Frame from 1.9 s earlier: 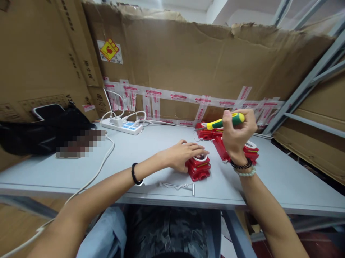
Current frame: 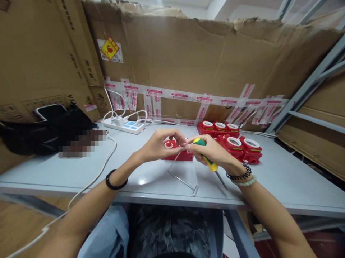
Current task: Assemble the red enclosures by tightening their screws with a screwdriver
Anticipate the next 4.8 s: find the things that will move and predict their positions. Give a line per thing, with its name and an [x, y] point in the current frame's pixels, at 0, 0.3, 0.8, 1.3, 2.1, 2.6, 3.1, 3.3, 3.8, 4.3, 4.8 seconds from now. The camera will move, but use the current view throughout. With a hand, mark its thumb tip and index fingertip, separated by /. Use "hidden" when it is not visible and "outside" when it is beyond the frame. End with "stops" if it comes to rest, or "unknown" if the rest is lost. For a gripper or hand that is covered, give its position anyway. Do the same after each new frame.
green and yellow screwdriver: [210, 163] [209, 162] [209, 162] [207, 160] [204, 159] [205, 157] [203, 157] [203, 157] [207, 153] [216, 135] [222, 142]
left hand: [185, 149]/[184, 145] [184, 149]/[185, 144] [183, 145]/[185, 141] [183, 146]/[186, 133] [181, 146]/[180, 139] [185, 146]/[188, 144] [185, 143]/[184, 145] [185, 143]/[184, 144] [184, 141]/[184, 142] [184, 137]/[186, 134] [185, 137]/[186, 134]
right hand: [186, 148]/[183, 149] [187, 145]/[187, 150] [186, 146]/[184, 148] [188, 145]/[189, 150] [190, 146]/[192, 150] [190, 145]/[192, 148] [190, 145]/[194, 148] [190, 144]/[193, 148] [194, 135]/[194, 135] [226, 118]/[231, 123] [223, 122]/[219, 123]

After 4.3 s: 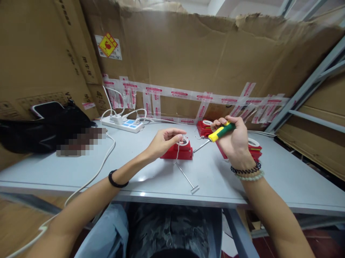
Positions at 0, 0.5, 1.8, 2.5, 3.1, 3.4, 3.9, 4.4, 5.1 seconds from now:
red enclosure with white ring: [177, 150] [177, 150] [177, 150] [177, 150] [176, 147] [162, 131] stops
green and yellow screwdriver: [217, 134] [222, 140] [216, 130] [217, 128] [218, 133] [217, 132] [212, 135] [212, 135] [207, 135]
left hand: [185, 135]/[186, 133] [185, 136]/[186, 133] [182, 133]/[184, 133] [180, 130]/[184, 126] [175, 156]/[183, 137] [159, 142]/[162, 122] stops
right hand: [227, 116]/[232, 121] [224, 121]/[220, 121] [232, 114]/[231, 121] [229, 114]/[229, 120] [224, 121]/[227, 125] [225, 121]/[227, 125] [220, 124]/[222, 128] [221, 124]/[223, 128] [218, 132]/[221, 126]

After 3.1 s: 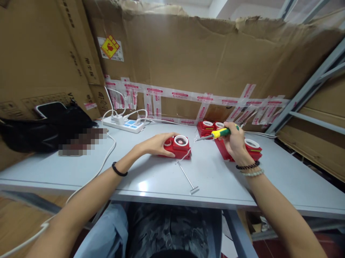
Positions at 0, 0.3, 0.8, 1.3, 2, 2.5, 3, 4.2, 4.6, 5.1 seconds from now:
red enclosure with white ring: [176, 147] [162, 132] [164, 133] [164, 133] [163, 134] [160, 132] [161, 134] [161, 141] [161, 141] [163, 147]
green and yellow screwdriver: [218, 134] [217, 133] [211, 135] [211, 135] [207, 135] [204, 136] [203, 138] [203, 143] [202, 142] [200, 147]
left hand: [175, 156]/[183, 138] [159, 142]/[162, 123] [160, 145]/[162, 124] [160, 145]/[163, 124] [160, 144]/[162, 124] [158, 142]/[159, 122] [159, 144]/[160, 125] [159, 149]/[162, 131] [160, 149]/[163, 131] [164, 155]/[166, 138]
right hand: [224, 122]/[227, 126] [224, 122]/[226, 126] [220, 125]/[221, 129] [220, 125]/[222, 129] [217, 133]/[220, 126] [212, 129]/[214, 138] [209, 130]/[214, 143] [207, 135]/[214, 148] [209, 134]/[216, 147] [205, 139]/[211, 150]

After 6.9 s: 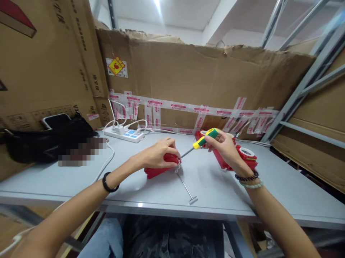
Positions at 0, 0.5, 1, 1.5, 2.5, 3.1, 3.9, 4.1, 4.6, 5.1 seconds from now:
red enclosure with white ring: [162, 164] [171, 157] [168, 158] [167, 157] [166, 156] [166, 157] [168, 156] [173, 163] [176, 166] [174, 163]
green and yellow screwdriver: [200, 143] [193, 123] [187, 121] [184, 120] [202, 171] [188, 166] [200, 190] [200, 174] [203, 157] [198, 158]
small metal hammer on white cord: [184, 185] [184, 185] [184, 185] [184, 185] [184, 185] [183, 188] [183, 188] [186, 180] [185, 176] [183, 171]
left hand: [177, 165]/[180, 160] [179, 157]/[181, 149] [175, 156]/[178, 148] [174, 155]/[176, 147] [173, 154]/[173, 142] [173, 154]/[177, 145] [174, 164]/[178, 138] [181, 178]/[191, 152] [192, 176]/[200, 156] [171, 169]/[176, 149]
right hand: [204, 137]/[205, 136] [189, 113]/[196, 99] [188, 98]/[184, 99] [184, 99]/[182, 97] [177, 163]/[180, 163] [174, 165]/[175, 168] [193, 207]/[200, 193] [190, 184]/[198, 178] [197, 161]/[199, 157] [194, 160]/[196, 157]

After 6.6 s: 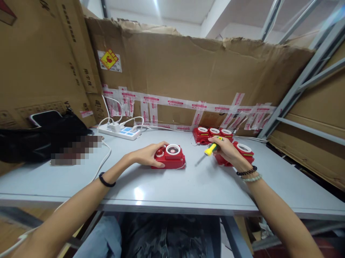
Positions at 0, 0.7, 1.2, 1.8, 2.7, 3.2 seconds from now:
red enclosure with white ring: [170, 156] [170, 156] [170, 156] [167, 149] [165, 146] [169, 152]
left hand: [164, 166]/[172, 148] [165, 168]/[171, 148] [168, 168]/[175, 145] [167, 159]/[172, 139] [165, 155]/[168, 137] [176, 156]/[179, 146]
right hand: [208, 139]/[213, 143] [207, 145]/[208, 146] [207, 145]/[209, 146] [213, 138]/[215, 141] [217, 137]/[220, 141] [212, 141]/[216, 145]

